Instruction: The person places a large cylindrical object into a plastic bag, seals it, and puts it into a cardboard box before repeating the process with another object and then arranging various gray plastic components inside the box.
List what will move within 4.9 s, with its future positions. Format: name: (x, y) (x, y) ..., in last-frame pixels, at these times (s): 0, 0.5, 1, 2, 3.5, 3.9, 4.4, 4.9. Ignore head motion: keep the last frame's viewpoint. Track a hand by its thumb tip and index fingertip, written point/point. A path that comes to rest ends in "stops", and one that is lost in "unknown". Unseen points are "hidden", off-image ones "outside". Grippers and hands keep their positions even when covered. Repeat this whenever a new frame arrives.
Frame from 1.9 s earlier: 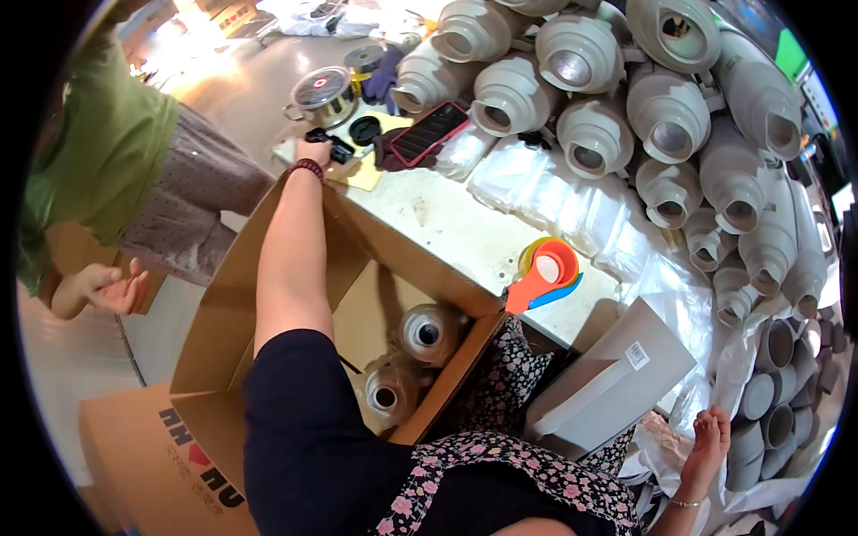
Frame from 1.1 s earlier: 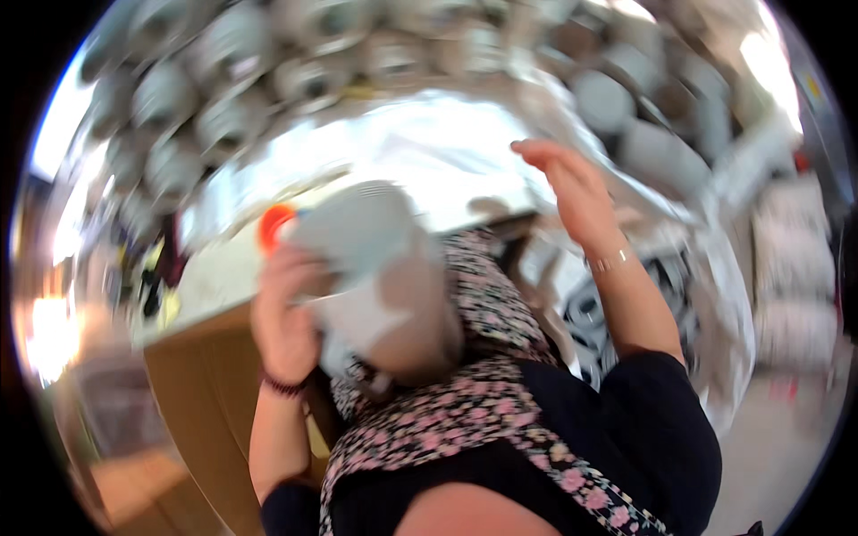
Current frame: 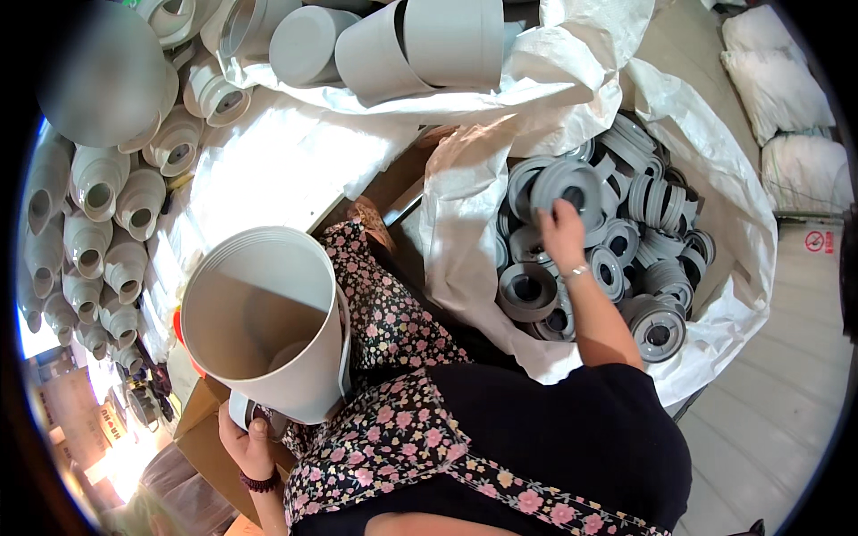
gray thermos shell with handle: (275, 328) (304, 371) (273, 397) (291, 334) (297, 364) (270, 380) (255, 374) (253, 402)
round gray base cap: (566, 194) (418, 245) (354, 225) (289, 195) (345, 202) (254, 251) (228, 321) (218, 288)
clear plastic bag: hidden hidden hidden hidden hidden hidden (279, 283) (200, 220)
left hand: (257, 418)/(249, 397) (298, 414)/(282, 392) (287, 423)/(275, 412) (229, 342)/(241, 317) (268, 382)/(258, 368) (253, 418)/(242, 400) (267, 427)/(261, 415) (151, 437)/(148, 426)
right hand: (541, 210)/(552, 209) (385, 249)/(368, 223) (325, 415)/(243, 321) (191, 187)/(186, 176) (134, 243)/(150, 247) (312, 189)/(335, 195) (313, 288)/(306, 286) (229, 161)/(211, 179)

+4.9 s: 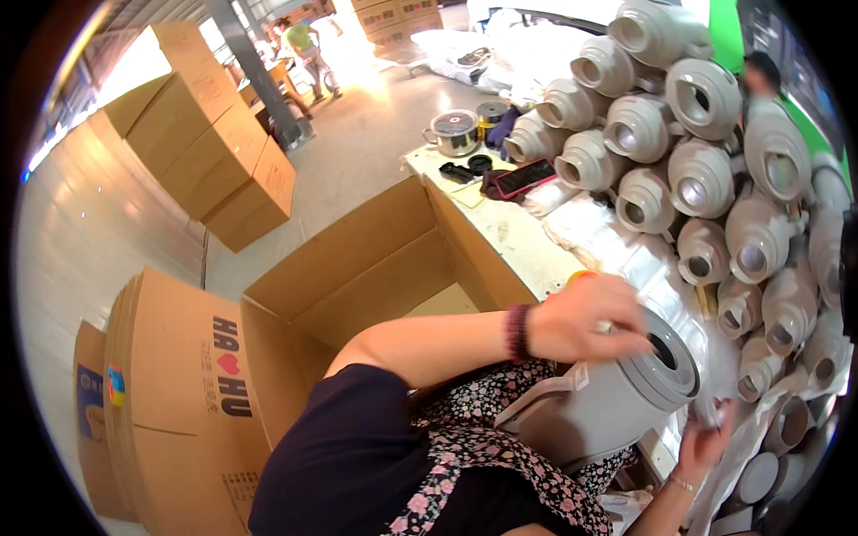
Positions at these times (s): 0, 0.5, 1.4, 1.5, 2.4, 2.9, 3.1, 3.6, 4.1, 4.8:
gray thermos shell with handle: (590, 402) (590, 402) (527, 419) (525, 417) (369, 367) (339, 389) stops
gray thermos shell with handle: (778, 150) (778, 150) (778, 150) (778, 150) (754, 104) (736, 78) (744, 72) (537, 418) (556, 482) (543, 450)
round gray base cap: hidden hidden hidden hidden hidden hidden hidden hidden outside (634, 456)
clear plastic bag: (713, 375) (676, 279) (584, 365) (582, 361) (369, 366) (339, 389) stops
left hand: (637, 357)/(633, 341) (631, 191)/(631, 198) (451, 451)/(468, 447) (440, 445)/(460, 436) (352, 398)/(346, 376) (377, 333)/(376, 313) (425, 304)/(436, 280) (487, 374)/(499, 348) (488, 466)/(492, 436) (503, 442)/(507, 422)
right hand: (736, 406)/(730, 386) (731, 357)/(740, 338) (535, 414)/(534, 395) (560, 417)/(562, 403) (630, 445)/(630, 443) (734, 117)/(718, 67) (773, 148)/(766, 89) outside outside (585, 517)/(620, 476)

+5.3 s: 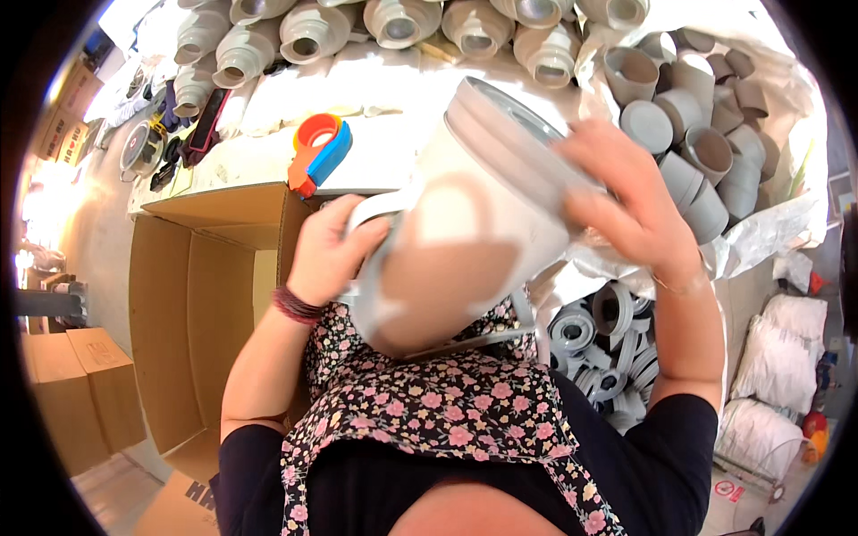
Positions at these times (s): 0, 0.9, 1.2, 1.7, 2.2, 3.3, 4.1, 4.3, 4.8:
gray thermos shell with handle: (456, 241) (404, 211) (328, 212) (328, 212) (329, 262) (258, 425) (306, 418) (318, 422) (302, 406)
round gray base cap: (520, 141) (401, 138) (408, 127) (424, 101) hidden hidden hidden hidden hidden
clear plastic bag: hidden hidden (509, 34) (413, 40) (415, 178) (275, 419) (313, 417) (323, 422) (302, 406)
left hand: (390, 229)/(391, 215) (325, 229)/(323, 206) (487, 80)/(466, 63) (344, 60)/(345, 59) (361, 353)/(355, 348) (260, 435)/(240, 416) (315, 440)/(294, 421) (307, 417)/(300, 410) (282, 336)/(278, 324)
right hand: (556, 175)/(548, 147) (504, 136)/(496, 124) (596, 63)/(564, 30) (552, 75)/(543, 64) (430, 252)/(402, 235) outside (448, 226)/(452, 227) (533, 194)/(536, 201) (607, 248)/(615, 239)

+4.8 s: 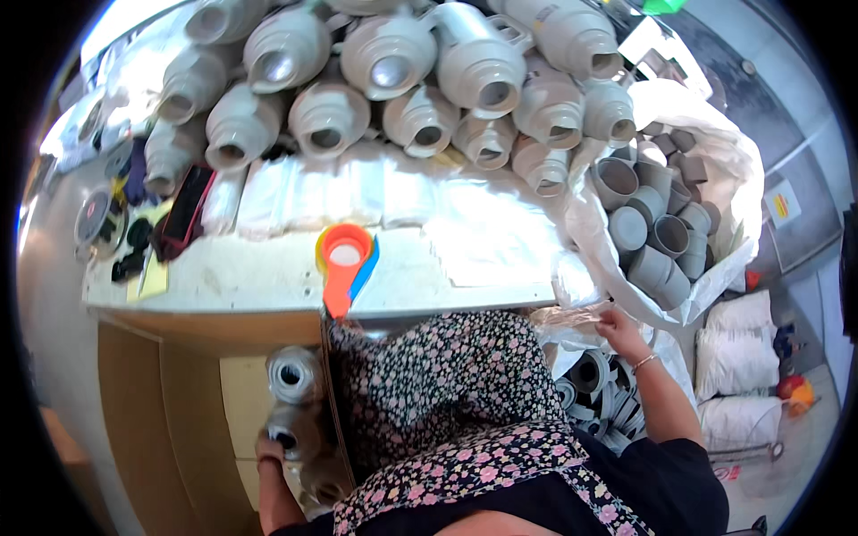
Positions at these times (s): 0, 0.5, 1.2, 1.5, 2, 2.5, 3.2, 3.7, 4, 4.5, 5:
gray thermos shell with handle: (570, 33) (573, 20) (515, 324) (530, 318) (589, 379) (572, 366) (497, 351) (532, 333) (532, 333) (532, 333) (524, 381)
round gray base cap: hidden hidden (633, 476) (619, 473) (660, 369) (636, 328) (533, 258) (559, 253) (559, 253) (559, 253) hidden
clear plastic bag: hidden hidden hidden hidden hidden hidden hidden hidden (595, 246) (507, 173) (508, 319)
left hand: (279, 438)/(271, 426) (260, 415)/(233, 402) (507, 334)/(494, 298) (509, 348)/(501, 319) (549, 415)/(537, 391) (546, 396)/(534, 379) (429, 371)/(425, 354) (425, 372)/(409, 347) (571, 309)/(548, 304) (418, 115)/(437, 126) (450, 483)/(435, 479)
right hand: (601, 327)/(604, 317) (599, 71)/(620, 44) (601, 428)/(614, 424) (588, 469)/(610, 470) (632, 391)/(635, 364) (630, 360)/(621, 323) (597, 305)/(559, 300) (525, 237)/(523, 226) (618, 219)/(609, 228) (613, 219)/(611, 217) (564, 399)/(550, 390)

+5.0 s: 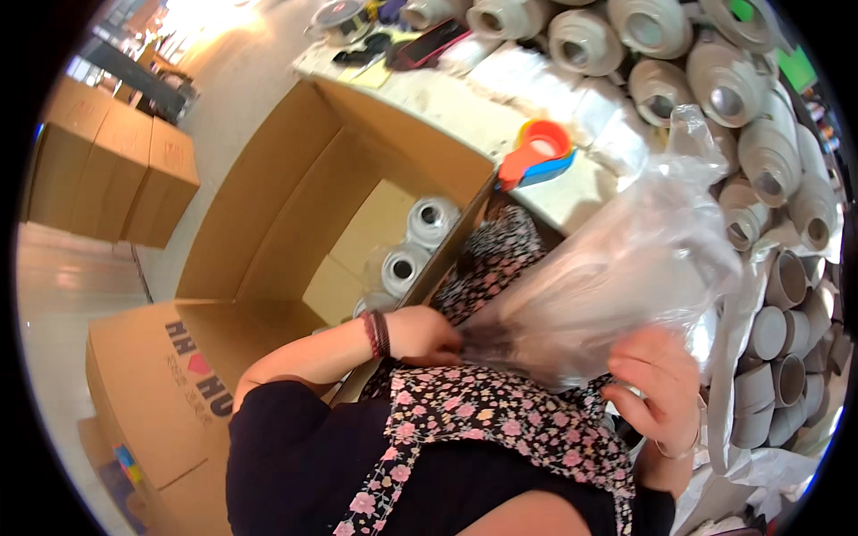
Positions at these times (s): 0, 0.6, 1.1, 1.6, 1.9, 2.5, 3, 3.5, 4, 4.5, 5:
gray thermos shell with handle: (597, 301) (302, 251) (321, 323) hidden hidden hidden hidden hidden hidden hidden hidden
gray thermos shell with handle: hidden hidden hidden (831, 220) (811, 313) (703, 361) (711, 432) (691, 389) (681, 392) (695, 397) (678, 360)
round gray base cap: hidden hidden hidden hidden hidden (559, 449) (740, 398) (722, 391) (725, 418) (728, 411) (732, 323)
clear plastic bag: (623, 268) (321, 237) (315, 318) hidden hidden hidden hidden hidden hidden hidden hidden
left hand: (457, 361)/(451, 350) (285, 304)/(269, 263) (328, 280)/(313, 256) (497, 357)/(535, 336) (694, 302)/(709, 253) (672, 358)/(669, 293) (649, 404)/(659, 380) (664, 396)/(657, 370) (654, 418)/(666, 390) (667, 392)/(661, 369) (681, 287)/(659, 291)
right hand: (605, 371)/(604, 347) (512, 240)/(497, 197) (678, 340)/(682, 341) (842, 253)/(833, 258) (751, 367)/(783, 378) (577, 431)/(566, 433) (716, 454)/(753, 437) (708, 447)/(737, 403) (791, 336)/(762, 330) (797, 326)/(768, 306) (788, 328)/(778, 294)

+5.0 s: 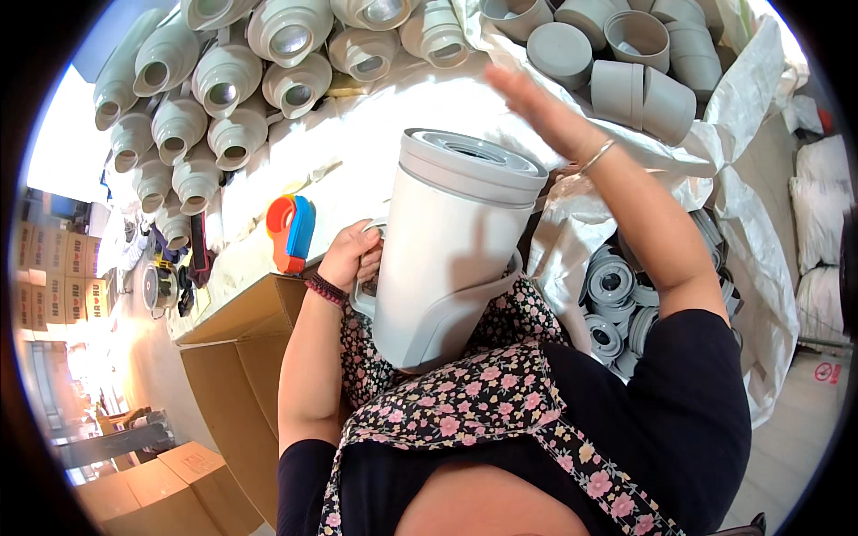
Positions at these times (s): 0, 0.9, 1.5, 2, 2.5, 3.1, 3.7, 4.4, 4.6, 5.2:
gray thermos shell with handle: (442, 261) (372, 258) (343, 238) (343, 238) (343, 238) (429, 222) (402, 258) (360, 388) (363, 395) hidden
round gray base cap: (473, 161) (321, 179) (300, 166) (300, 166) (300, 166) (382, 117) hidden hidden hidden hidden
clear plastic bag: hidden hidden (444, 140) (260, 91) (289, 137) (418, 189) (372, 221) (350, 392) (355, 397) hidden
left hand: (378, 226)/(388, 239) (331, 298)/(342, 296) (239, 283)/(244, 276) (208, 138)/(220, 135) (190, 174)/(194, 169) (342, 351)/(330, 331) (413, 389)/(415, 382) (370, 412)/(347, 396) (360, 415)/(344, 401) (294, 331)/(279, 309)
right hand: (520, 77)/(488, 74) (450, 148)/(448, 141) (461, 145)/(463, 156) (359, 42)/(373, 50) (406, 73)/(388, 56) (509, 274)/(512, 264) (387, 264)/(363, 264) (445, 217)/(438, 200) (509, 179)/(512, 157) outside

